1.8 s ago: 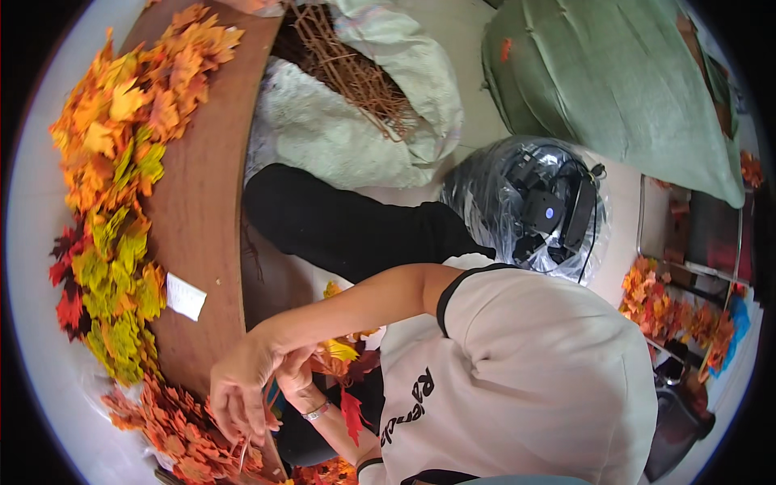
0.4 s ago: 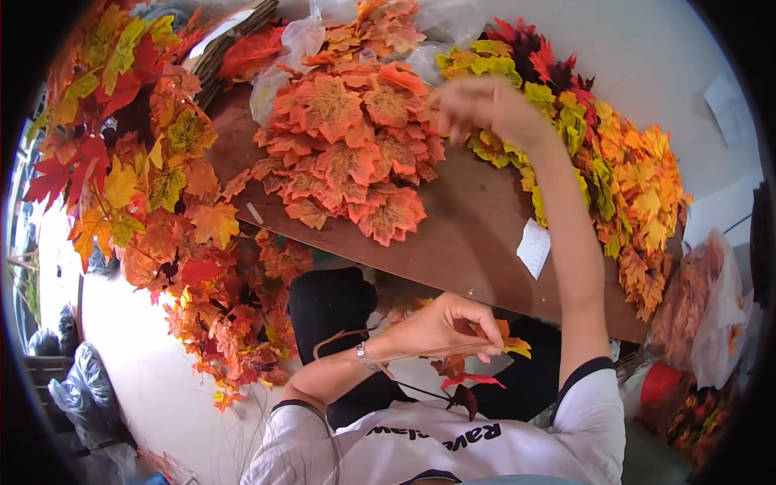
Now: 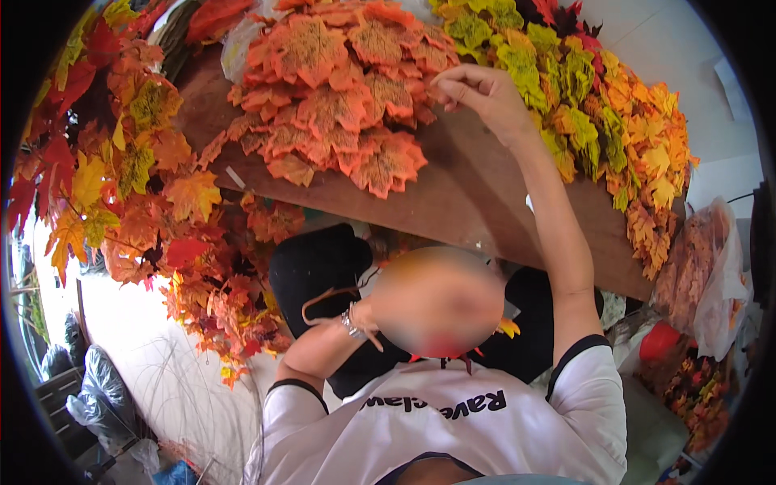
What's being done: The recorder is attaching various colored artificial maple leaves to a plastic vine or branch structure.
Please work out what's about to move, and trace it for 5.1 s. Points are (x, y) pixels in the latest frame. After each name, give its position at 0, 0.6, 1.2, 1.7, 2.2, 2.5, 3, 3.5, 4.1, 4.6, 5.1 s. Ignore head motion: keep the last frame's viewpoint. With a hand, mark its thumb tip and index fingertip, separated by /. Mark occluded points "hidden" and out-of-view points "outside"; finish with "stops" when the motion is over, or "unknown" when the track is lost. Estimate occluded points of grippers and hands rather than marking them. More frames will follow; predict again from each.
brown plastic vine with leaves: (346, 309) (454, 318) (441, 314) (462, 320) (470, 318) (466, 317) (467, 324) (483, 276) (510, 256) (516, 239) (512, 276)
bunch of orange speckled leaves: (386, 160) (388, 164) (406, 153) (455, 167) (442, 169) stops
orange speckled two-leaf sprig: hidden hidden hidden hidden hidden (457, 103) (484, 123) (492, 140) (548, 173) (543, 209) (528, 225)
left hand: (488, 329)/(491, 324) (513, 338)/(515, 334) (518, 336)/(516, 331) (516, 343)/(517, 338) (518, 341)/(522, 339) (517, 341)/(517, 337) (514, 346)/(515, 343) (523, 307)/(520, 297) (525, 269)/(524, 259) (518, 250)/(517, 241) (523, 251)/(525, 249)
right hand: (446, 87)/(437, 85) (404, 148)/(412, 143) (438, 114)/(443, 115) (493, 164)/(491, 164) (487, 126)/(490, 121) (467, 115)/(462, 103) (489, 146)/(494, 138) (490, 154)/(487, 147) (569, 190)/(559, 185) (553, 237)/(539, 231) (548, 241)/(531, 238)

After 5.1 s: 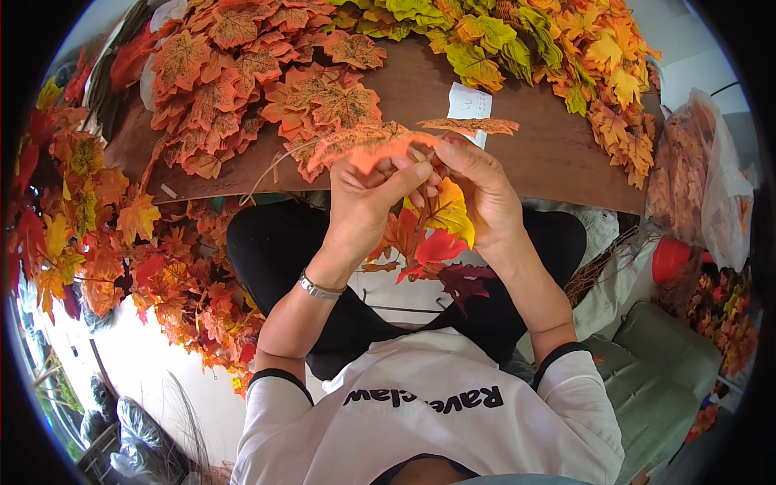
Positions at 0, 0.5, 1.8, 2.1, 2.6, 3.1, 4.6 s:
brown plastic vine with leaves: (418, 200) (412, 177) (412, 157) (411, 157) (407, 154) (380, 250) (416, 271)
orange speckled two-leaf sprig: (418, 136) (411, 133) (413, 119) (416, 112) (438, 137) (427, 176) (453, 235)
left hand: (421, 168)/(425, 165) (418, 167)/(418, 165) (424, 168)/(419, 164) (426, 166)/(419, 162) (423, 170)/(415, 167) (391, 185)/(386, 162) (401, 257)/(402, 236)
right hand: (451, 148)/(430, 151) (449, 146)/(431, 154) (446, 156)/(434, 156) (446, 162)/(436, 161) (444, 159)/(431, 160) (438, 192)/(433, 180) (417, 244)/(387, 228)

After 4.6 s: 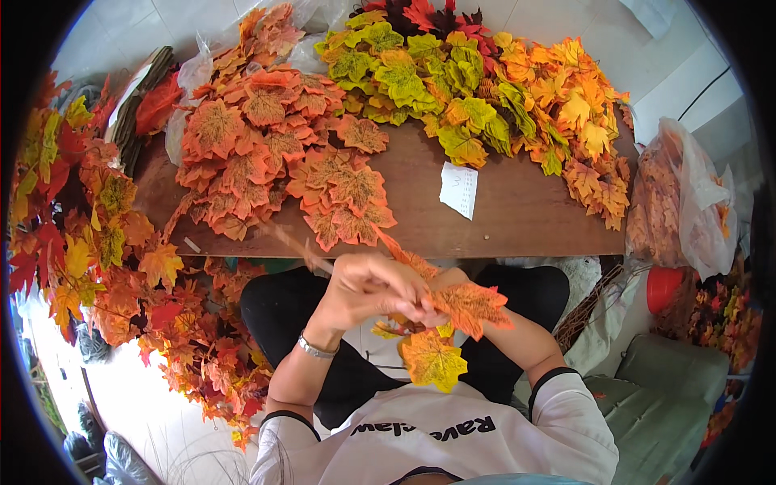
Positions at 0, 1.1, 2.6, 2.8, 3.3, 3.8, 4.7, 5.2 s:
brown plastic vine with leaves: (418, 321) (410, 311) (408, 255) (406, 290) (408, 244) (405, 244) (400, 234) (366, 307)
orange speckled two-leaf sprig: (446, 291) (421, 272) (447, 258) (436, 248) (409, 222) (405, 221) (396, 290) (330, 278)
red and purple leaf sprig: (475, 34) (477, 34) (503, 88) (414, 202) (406, 198) (399, 198) (389, 205) (342, 288)
left hand: (407, 307)/(408, 291) (427, 291)/(433, 285) (422, 255)/(422, 248) (414, 245)/(415, 240) (416, 248)/(414, 237) (413, 248)/(412, 239) (407, 244)/(403, 232) (356, 263)/(350, 228)
right hand: (418, 302)/(392, 290) (489, 29)/(493, 38) (511, 117)/(505, 113) (456, 229)/(442, 223) (436, 217)/(419, 220) (434, 221)/(415, 225) (427, 242)/(422, 243) (395, 291)/(391, 274)

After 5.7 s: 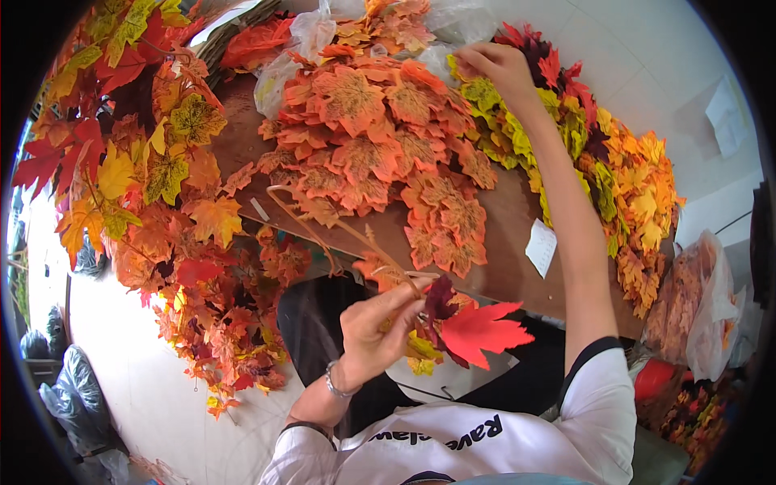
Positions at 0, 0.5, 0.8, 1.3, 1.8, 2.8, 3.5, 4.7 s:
brown plastic vine with leaves: (406, 281) (372, 260) (385, 265) (442, 320) (522, 353) (532, 359) (536, 355) (532, 352)
orange speckled two-leaf sprig: (382, 273) (367, 242) (385, 243) (459, 261) (534, 278) (516, 278) (524, 284) (524, 285)
red and purple leaf sprig: (467, 321) (440, 285) (445, 302) (501, 338) (552, 371) (558, 355) (559, 357) (554, 362)
peach and yellow leaf sprig: (406, 27) (402, 35) (407, 34) (513, 126) (592, 293) (590, 280) (594, 279) (593, 286)
left hand: (419, 303)/(422, 286) (397, 284)/(396, 267) (403, 283)/(406, 270) (462, 308)/(465, 311) (543, 334)/(561, 331) (537, 329)/(555, 324) (539, 329)/(552, 324) (536, 329)/(547, 323)
right hand: (471, 54)/(464, 61) (411, 15)/(411, 8) (417, 15)/(425, 17) (545, 107)/(537, 106) (576, 294)/(561, 281) (549, 305)/(539, 306) (566, 310)/(548, 307) (566, 311)/(545, 304)

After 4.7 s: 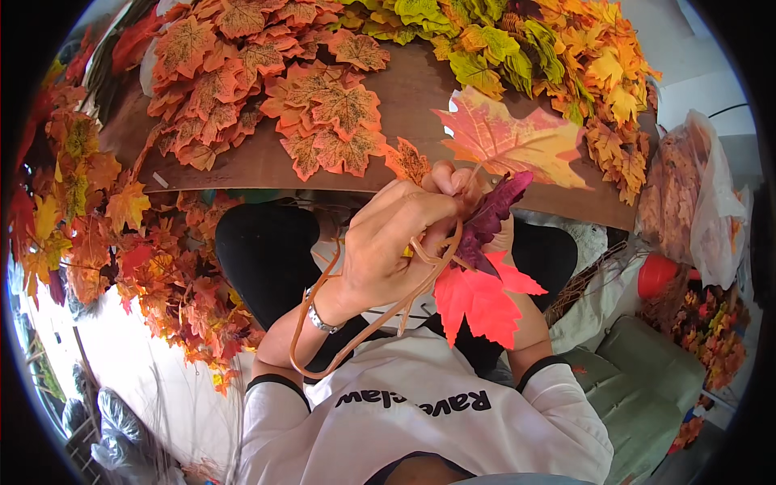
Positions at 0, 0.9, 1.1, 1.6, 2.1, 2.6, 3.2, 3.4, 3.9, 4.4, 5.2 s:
brown plastic vine with leaves: (446, 255) (418, 201) (410, 214) (398, 184) (402, 173) (388, 206) (370, 284) (413, 307) (436, 311) (470, 333) (455, 279)
orange speckled two-leaf sprig: (407, 161) hidden hidden hidden (430, 289) hidden hidden hidden hidden hidden hidden
red and purple leaf sprig: (485, 267) (447, 275) (437, 276) (440, 258) (480, 253) (448, 285) (348, 342) (360, 350) (351, 342) (359, 358) (226, 351)
peach and yellow leaf sprig: (512, 139) (493, 168) (496, 177) (497, 172) (472, 138) (481, 190) (410, 305) (423, 341) (408, 344) (411, 363) hidden
left hand: (447, 221)/(452, 209) (442, 212)/(435, 201) (439, 220)/(441, 201) (408, 197)/(415, 153) (363, 191)/(372, 141) (322, 199)/(336, 171) (424, 257)/(418, 250) (453, 307)/(459, 298) (431, 322)/(444, 313) (447, 338)/(452, 332) (315, 316)/(319, 294)
right hand: (489, 188)/(457, 184) (485, 202)/(460, 172) (487, 233)/(454, 196) (470, 208)/(446, 162) (472, 200)/(450, 198) (489, 227)/(447, 220) (466, 174)/(428, 160) (452, 193)/(400, 187) (474, 284)/(443, 277) (581, 337)/(593, 325) (666, 260)/(666, 245)

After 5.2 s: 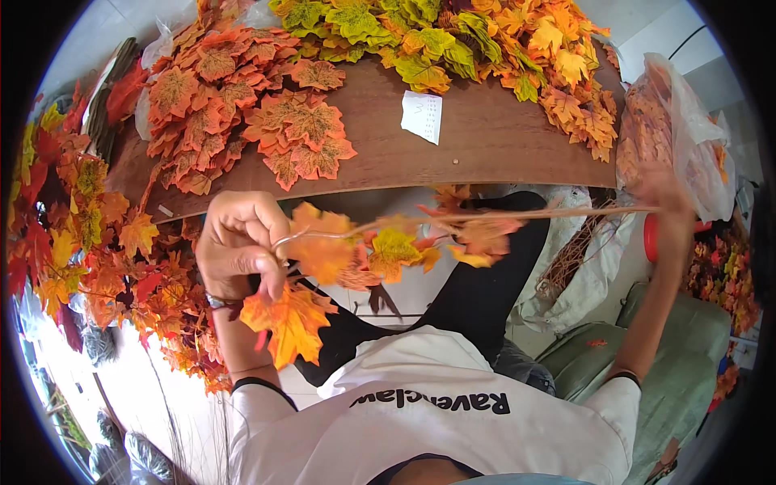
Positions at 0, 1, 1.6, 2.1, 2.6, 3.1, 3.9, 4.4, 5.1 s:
brown plastic vine with leaves: (406, 230) (306, 321) outside (316, 413) (340, 305) (369, 305) (378, 266) (359, 279) (348, 294)
orange speckled two-leaf sprig: hidden hidden hidden hidden (309, 316) (365, 299) (364, 250) (352, 258) (335, 278)
red and purple leaf sprig: (218, 313) hidden outside (379, 425) (337, 359) (396, 338) (409, 299) (392, 310) (375, 324)
peach and yellow leaf sprig: hidden hidden outside (416, 396) (375, 315) (432, 284) (415, 231) (413, 246) (394, 252)
left hand: (281, 263)/(287, 253) outside (514, 476)/(516, 473) (410, 344)/(408, 333) (373, 257)/(367, 256) (416, 224)/(409, 219) (391, 197)/(387, 193) (392, 221)/(386, 215) (390, 223)/(393, 215)
right hand: (639, 186)/(635, 172) (332, 295)/(320, 256) (183, 450)/(139, 451) (254, 305)/(238, 297) (432, 214)/(408, 214) (411, 253)/(400, 233) (404, 190)/(403, 194) (360, 132)/(361, 136) (324, 95)/(318, 95)

